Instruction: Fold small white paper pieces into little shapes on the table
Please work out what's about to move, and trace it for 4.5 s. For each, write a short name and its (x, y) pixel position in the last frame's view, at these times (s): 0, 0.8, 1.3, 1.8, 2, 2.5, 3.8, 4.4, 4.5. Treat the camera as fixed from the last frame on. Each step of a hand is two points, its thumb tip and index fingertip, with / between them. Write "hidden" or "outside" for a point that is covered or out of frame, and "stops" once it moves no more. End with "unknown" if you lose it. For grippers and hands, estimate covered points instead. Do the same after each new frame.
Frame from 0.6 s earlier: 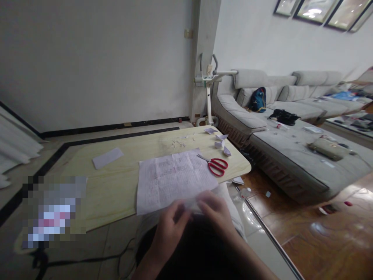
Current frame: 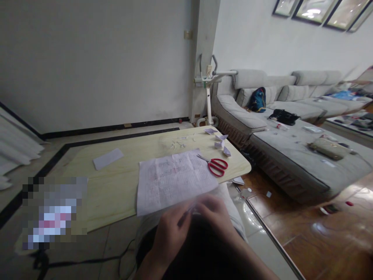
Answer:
left hand: (189, 212)/(197, 202) (189, 214)/(197, 202) (192, 214)/(201, 202) (188, 205)/(190, 202) (191, 207)/(193, 209) (190, 206)/(193, 214) (188, 207)/(191, 224) (184, 211)/(184, 225) (183, 210)/(183, 223)
right hand: (196, 204)/(195, 206) (196, 206)/(196, 208) (198, 206)/(200, 209) (194, 205)/(192, 205) (194, 206)/(195, 208) (195, 203)/(196, 208) (195, 207)/(192, 212) (193, 218)/(186, 217) (193, 217)/(187, 217)

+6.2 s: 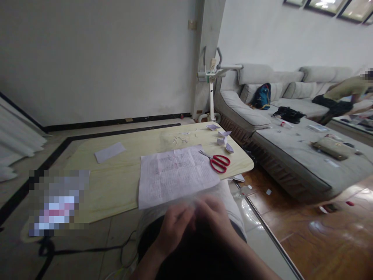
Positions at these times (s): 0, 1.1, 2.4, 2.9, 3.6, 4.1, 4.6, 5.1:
small folded white paper piece: (194, 204) (194, 205) (195, 207) (196, 212) (198, 209) (199, 208) (197, 205) (194, 203)
left hand: (193, 206)/(192, 225) (192, 204)/(191, 219) (196, 212)/(190, 228) (200, 218)/(196, 234) (195, 210)/(190, 227) (196, 210)/(191, 229) (198, 208)/(199, 203) (198, 208)/(201, 195)
right hand: (196, 200)/(198, 216) (196, 202)/(196, 215) (196, 207)/(199, 215) (195, 212)/(201, 221) (198, 208)/(202, 219) (199, 208)/(203, 220) (198, 204)/(196, 200) (198, 205)/(192, 195)

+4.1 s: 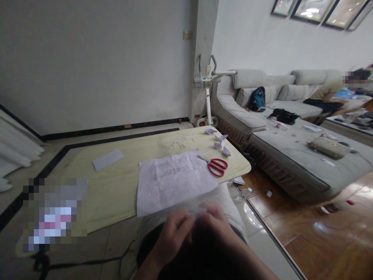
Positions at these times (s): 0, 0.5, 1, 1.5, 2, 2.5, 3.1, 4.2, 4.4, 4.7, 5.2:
small folded white paper piece: (197, 212) (195, 210) (192, 207) (191, 207) (192, 208) (193, 210) (193, 210) stops
left hand: (194, 214)/(189, 234) (196, 213)/(197, 207) (196, 213)/(199, 199) (194, 210)/(198, 199) (189, 209)/(192, 196) (188, 209)/(189, 194) (191, 202)/(193, 204) (190, 205)/(193, 208) stops
right hand: (197, 213)/(202, 225) (196, 208)/(194, 204) (196, 209)/(190, 200) (196, 209)/(187, 198) (196, 209)/(188, 198) (197, 209)/(194, 208) (199, 211)/(193, 209) (195, 207)/(196, 211) (195, 205)/(195, 211) (191, 208)/(191, 209) (193, 206)/(192, 211)

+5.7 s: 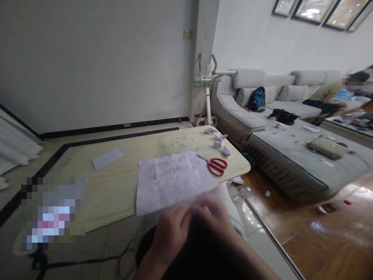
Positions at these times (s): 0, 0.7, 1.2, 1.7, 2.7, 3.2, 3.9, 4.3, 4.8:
small folded white paper piece: (192, 209) (194, 205) (193, 210) (195, 217) (194, 214) (198, 240) (194, 215) (194, 209) (196, 209)
left hand: (190, 211)/(193, 216) (191, 208)/(191, 209) (191, 212)/(193, 211) (192, 209)/(193, 224) (190, 221)/(191, 231) (195, 230)/(190, 246) (190, 215)/(190, 232) (190, 208)/(190, 224) (188, 216)/(195, 209)
right hand: (193, 208)/(193, 211) (198, 201)/(198, 204) (196, 208)/(196, 210) (197, 207)/(197, 215) (195, 215)/(198, 222) (196, 227)/(203, 239) (195, 216)/(201, 226) (193, 215)/(197, 226) (197, 210)/(203, 220)

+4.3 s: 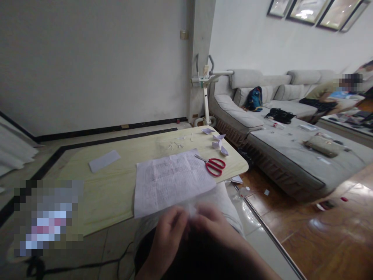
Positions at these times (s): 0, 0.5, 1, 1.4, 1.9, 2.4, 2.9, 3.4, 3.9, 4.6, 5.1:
left hand: (188, 209)/(188, 224) (186, 217)/(193, 209) (186, 213)/(189, 217) (184, 209)/(187, 213) (186, 205)/(187, 211) (181, 202)/(184, 206) (178, 200)/(181, 201) (176, 200)/(178, 200) (176, 200)/(180, 201) (180, 210)/(184, 210) (183, 215)/(186, 215)
right hand: (191, 216)/(195, 226) (195, 210)/(201, 221) (190, 212)/(192, 215) (190, 208)/(193, 214) (193, 208)/(194, 213) (195, 207)/(197, 213) (195, 210)/(195, 212) (193, 215)/(192, 208) (193, 211)/(190, 212) (192, 218)/(191, 209) (194, 221)/(192, 210)

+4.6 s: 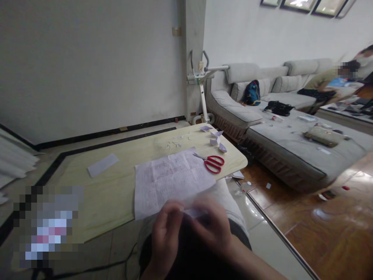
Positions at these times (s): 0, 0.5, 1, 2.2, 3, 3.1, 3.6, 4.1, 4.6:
small folded white paper piece: (192, 212) (190, 214) (185, 217) (185, 209) (191, 210) (192, 213) (198, 213) (198, 215) (197, 216)
left hand: (179, 210)/(183, 210) (182, 216)/(185, 215) (183, 216)/(186, 220) (187, 207)/(187, 219) (186, 206)/(187, 219) (186, 208)/(186, 222) (189, 214)/(189, 218) (186, 215)/(189, 220) (191, 218)/(194, 227)
right hand: (191, 217)/(190, 209) (193, 220)/(190, 210) (194, 220)/(189, 216) (192, 208)/(193, 215) (189, 212)/(194, 221) (189, 216)/(195, 224) (191, 214)/(194, 217) (190, 217)/(194, 219) (195, 218)/(197, 216)

